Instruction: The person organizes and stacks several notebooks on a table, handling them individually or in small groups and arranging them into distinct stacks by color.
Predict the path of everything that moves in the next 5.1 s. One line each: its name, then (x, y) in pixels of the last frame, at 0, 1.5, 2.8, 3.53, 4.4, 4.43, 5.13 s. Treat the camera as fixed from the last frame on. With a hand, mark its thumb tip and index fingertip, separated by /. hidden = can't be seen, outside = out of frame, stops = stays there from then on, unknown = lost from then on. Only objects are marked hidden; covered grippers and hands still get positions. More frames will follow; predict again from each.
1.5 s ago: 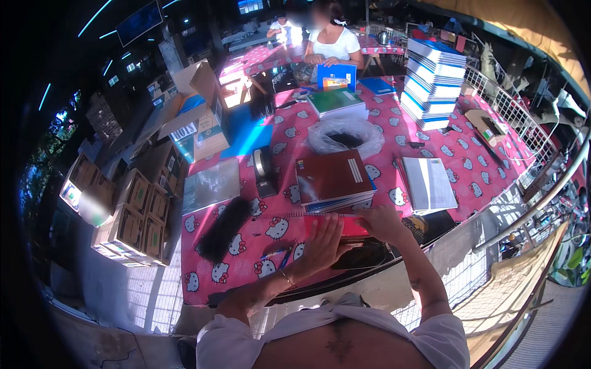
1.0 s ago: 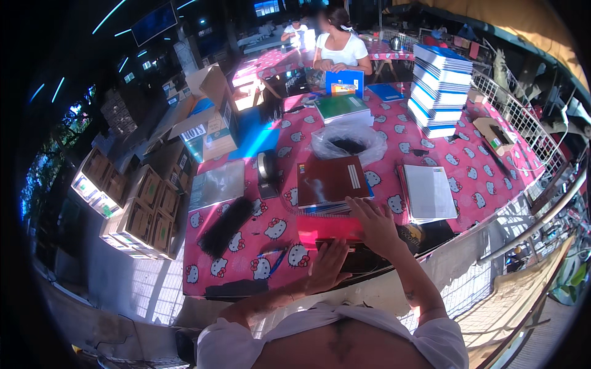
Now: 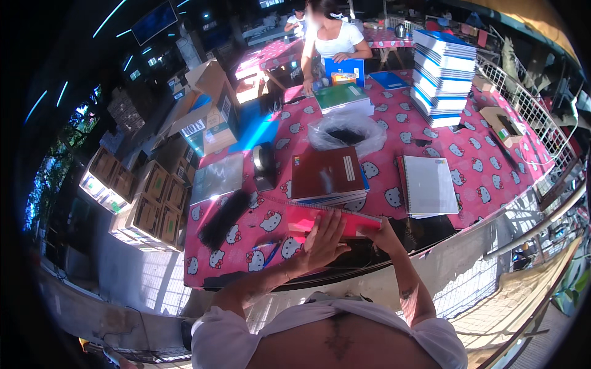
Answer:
pink notebook: (336, 221) (339, 235) (347, 227) (350, 225) (354, 228) (355, 227) (374, 193)
blue-handled pliers: (269, 250) (269, 250) (299, 242) (301, 230) (300, 220) (297, 222) (270, 250)
black spiral coil: (325, 208) (331, 227) (357, 213) (359, 212) (363, 214) (364, 214) (376, 184)
left hand: (350, 239)/(340, 208) (341, 248)/(331, 222) (288, 231)/(301, 235) (291, 223)/(306, 227) (299, 227)/(297, 219) (297, 227)/(297, 219) (346, 183)/(357, 175)
right hand: (357, 230)/(355, 219) (360, 242)/(359, 227) (316, 210)/(318, 205) (315, 211)/(317, 205) (318, 213)/(321, 206) (319, 214)/(321, 206) (429, 200)/(438, 187)

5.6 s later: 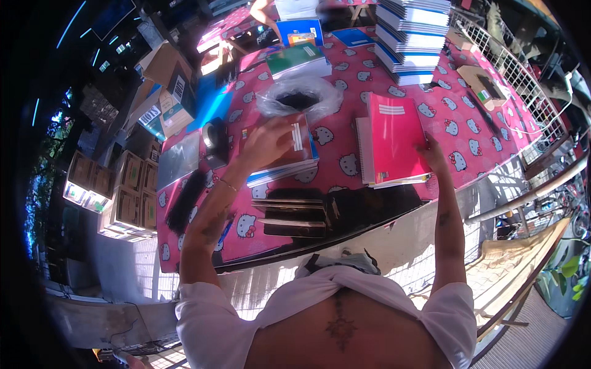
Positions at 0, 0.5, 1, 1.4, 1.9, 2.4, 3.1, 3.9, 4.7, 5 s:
pink notebook: (397, 138) (384, 149) stops
brown notebook: (282, 145) (270, 148) (304, 174) (329, 183) (326, 178) (331, 179) (307, 185) (301, 201) (301, 201) (299, 197)
black spiral coil: (371, 140) (359, 154) hidden hidden hidden hidden hidden hidden hidden hidden
left hand: (288, 146)/(289, 129) (270, 171)/(272, 163) (270, 166)/(269, 157) (294, 196)/(295, 184) (280, 189)/(279, 178) (292, 184)/(294, 174) (277, 195)/(276, 185) (196, 204)/(193, 201) (226, 210)/(222, 201) (225, 209)/(224, 203)
right hand: (407, 145)/(411, 130) (322, 180)/(323, 160) (328, 189)/(335, 171) (333, 210)/(334, 202) (333, 200)/(336, 189) (333, 200)/(334, 192) (311, 200)/(320, 180) (315, 209)/(324, 189) (237, 203)/(238, 199) (236, 202)/(234, 198)

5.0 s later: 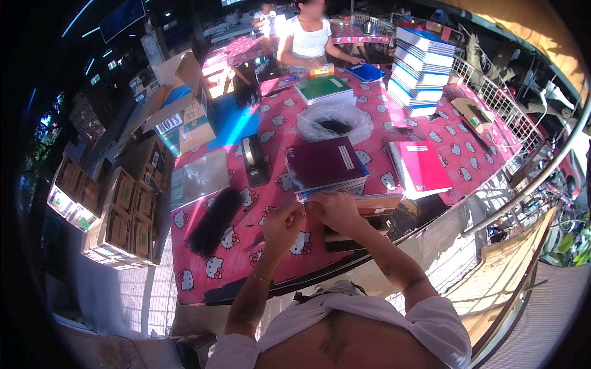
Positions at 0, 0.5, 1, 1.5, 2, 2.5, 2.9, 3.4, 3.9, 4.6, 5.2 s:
brown notebook: (360, 206) (363, 206) (358, 207) (361, 204) (364, 204) (355, 207) (356, 207) (357, 206) (345, 209) (345, 208) (355, 206)
black spiral coil: (268, 218) (267, 216) (266, 214) (262, 213) (263, 214) (268, 210) (270, 205) (278, 201) (283, 209) (298, 199) (310, 198)
left hand: (301, 212)/(300, 206) (298, 205)/(297, 201) (304, 201)/(301, 193) (308, 206)/(309, 195) (309, 208)/(308, 196) (321, 204)/(313, 186) (316, 209)/(309, 190) (333, 211)/(311, 184) (341, 226)/(327, 204) (336, 203)/(318, 175) (355, 218)/(344, 190)
right hand: (314, 205)/(312, 201) (313, 204)/(310, 198) (317, 205)/(314, 196) (323, 204)/(315, 199) (322, 207)/(315, 202) (335, 203)/(330, 197) (336, 201)/(332, 196) (337, 203)/(334, 197) (347, 202)/(346, 187) (356, 203)/(353, 197) (358, 206)/(354, 189)

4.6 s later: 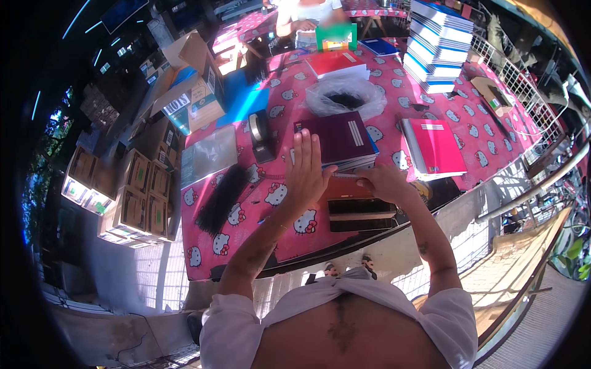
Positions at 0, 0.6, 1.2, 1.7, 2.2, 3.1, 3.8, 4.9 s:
brown notebook: (349, 186) (363, 185) (370, 188) (368, 182) (367, 179) (359, 191) (359, 183) (389, 155)
blue-handled pliers: (276, 225) (276, 225) (276, 225) (276, 225) (276, 225) (276, 225) (263, 212) (284, 225)
black spiral coil: (300, 176) (312, 176) (319, 180) (327, 168) (339, 170) (349, 183) (364, 169) (384, 152)
left hand: (340, 181)/(321, 152) (360, 197)/(349, 168) (356, 189)/(350, 174) (368, 207)/(358, 179) (382, 194)/(371, 162) (390, 230)/(384, 199) (264, 207)/(266, 205) (284, 226)/(284, 212)
right hand: (361, 182)/(359, 175) (363, 185)/(359, 167) (379, 192)/(374, 181) (376, 190)/(371, 176) (378, 191)/(371, 176) (379, 202)/(376, 190) (338, 202)/(334, 185) (397, 159)/(396, 148)

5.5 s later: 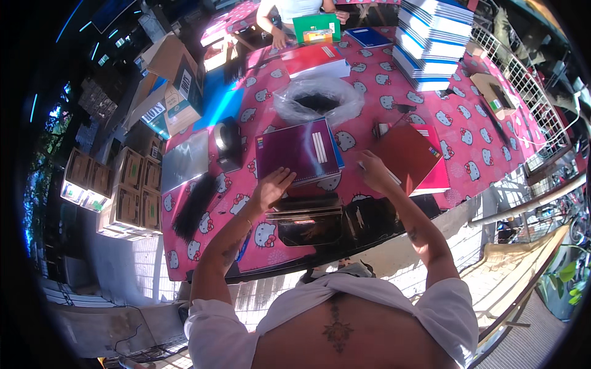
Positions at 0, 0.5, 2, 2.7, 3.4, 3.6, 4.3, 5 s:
purple notebook: (296, 153) (292, 149) (323, 169) (312, 164) (299, 157) stops
orange notebook: hidden hidden (301, 146) (303, 171) (326, 189) (309, 190) (297, 200) (309, 205)
left hand: (290, 186)/(294, 173) (292, 170)/(291, 160) (302, 162)/(301, 158) (273, 197)/(265, 176) (279, 197)/(282, 185) (270, 196)/(268, 178) (281, 213)/(267, 197) (232, 194)/(232, 193)
right hand: (358, 170)/(351, 153) (318, 163)/(319, 150) (350, 170)/(348, 164) (336, 176)/(330, 166) (359, 199)/(354, 186) (345, 199)/(341, 186) (325, 212)/(333, 195) (367, 190)/(348, 194)

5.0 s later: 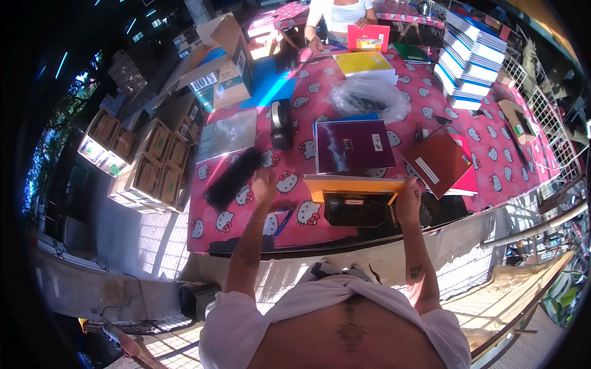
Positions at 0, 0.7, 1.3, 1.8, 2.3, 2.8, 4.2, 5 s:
black spiral coil: hidden (244, 180) (271, 188) (270, 188) (266, 186) (265, 182) (269, 177) (295, 171)
left hand: (276, 172)/(274, 171) (267, 164)/(265, 154) (302, 184)/(301, 175) (301, 179)/(300, 173) (305, 178)/(303, 164) (311, 179)/(312, 170) (316, 175)/(314, 169) (331, 198)/(315, 168)
right hand: (413, 177)/(396, 180) (315, 182)/(316, 173) (313, 176)/(312, 171) (316, 177)/(315, 172) (318, 179)/(317, 174) (319, 178)/(315, 173) (333, 176)/(332, 171) (331, 173)/(331, 167)

